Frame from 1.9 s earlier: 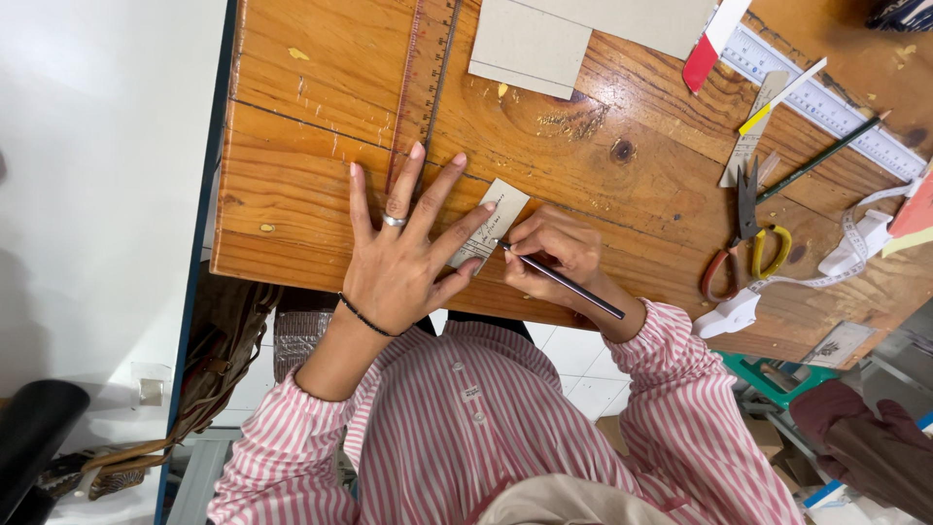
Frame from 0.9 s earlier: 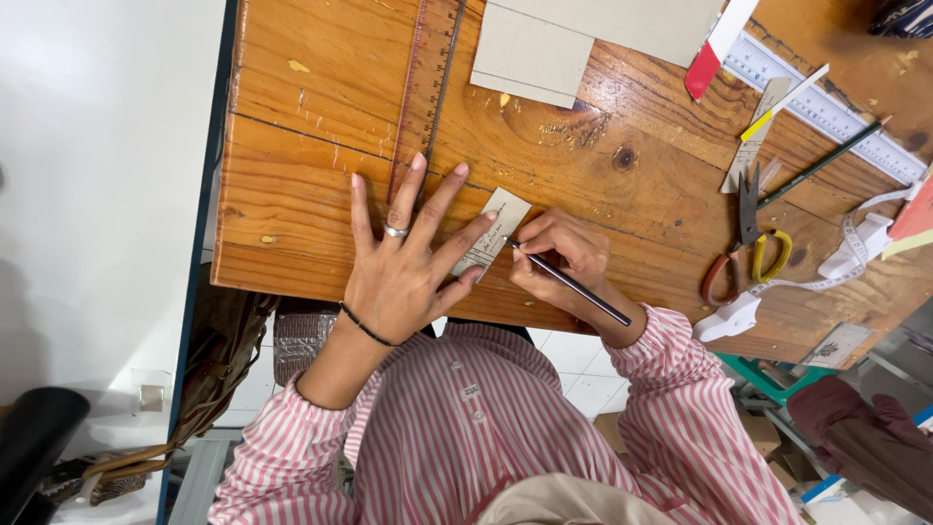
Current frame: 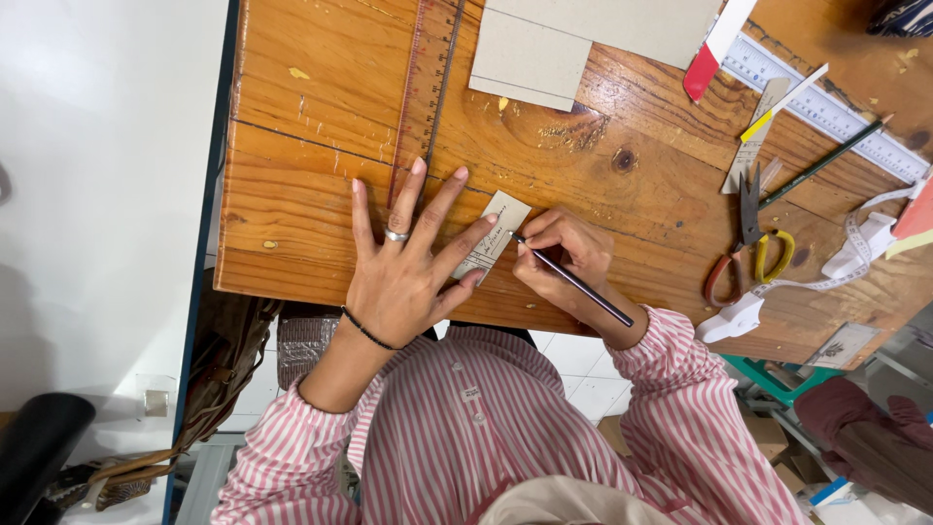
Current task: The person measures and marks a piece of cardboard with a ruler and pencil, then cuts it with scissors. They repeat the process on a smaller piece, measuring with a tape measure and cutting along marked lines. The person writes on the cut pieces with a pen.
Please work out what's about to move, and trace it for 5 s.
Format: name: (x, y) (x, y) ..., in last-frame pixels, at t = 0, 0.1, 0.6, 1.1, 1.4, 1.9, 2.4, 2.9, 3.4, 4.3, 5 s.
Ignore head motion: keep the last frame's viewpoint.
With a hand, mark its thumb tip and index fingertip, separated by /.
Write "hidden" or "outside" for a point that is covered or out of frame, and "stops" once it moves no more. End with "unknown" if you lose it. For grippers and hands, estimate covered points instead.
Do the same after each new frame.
right hand: (521, 243)/(537, 246) (522, 240)/(539, 243) (520, 241)/(536, 245) (523, 247)/(540, 247) (522, 244)/(540, 247) (511, 269)/(526, 270) (512, 265)/(527, 267) (514, 260)/(533, 263) (515, 264)/(532, 269) (512, 266)/(528, 270) (520, 260)/(535, 264)

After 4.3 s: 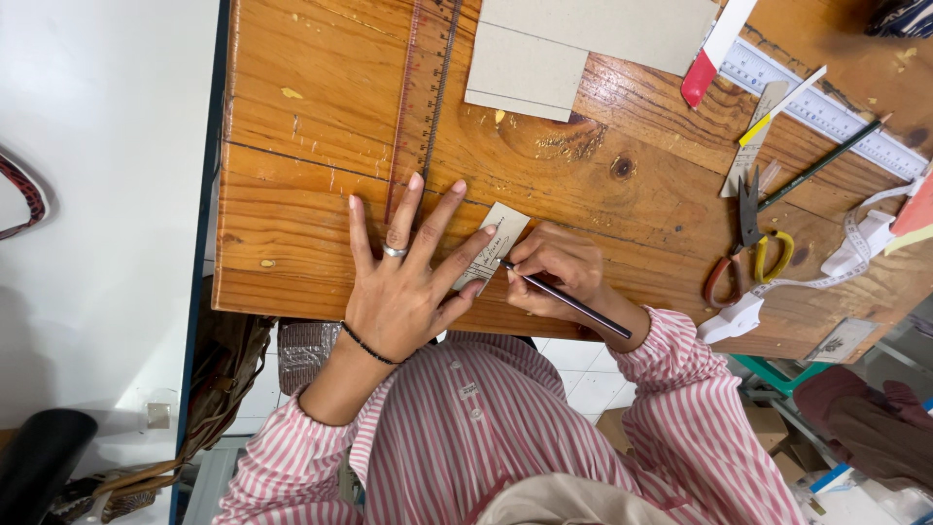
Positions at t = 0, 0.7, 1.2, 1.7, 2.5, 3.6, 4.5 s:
dark striped pen: (566, 299) (570, 295) (574, 290) stops
right hand: (509, 269)/(525, 273) (517, 263)/(532, 267) (521, 257)/(536, 258) (522, 255)/(540, 256) (519, 250)/(539, 253) (518, 257)/(535, 256) (514, 258)/(531, 257)

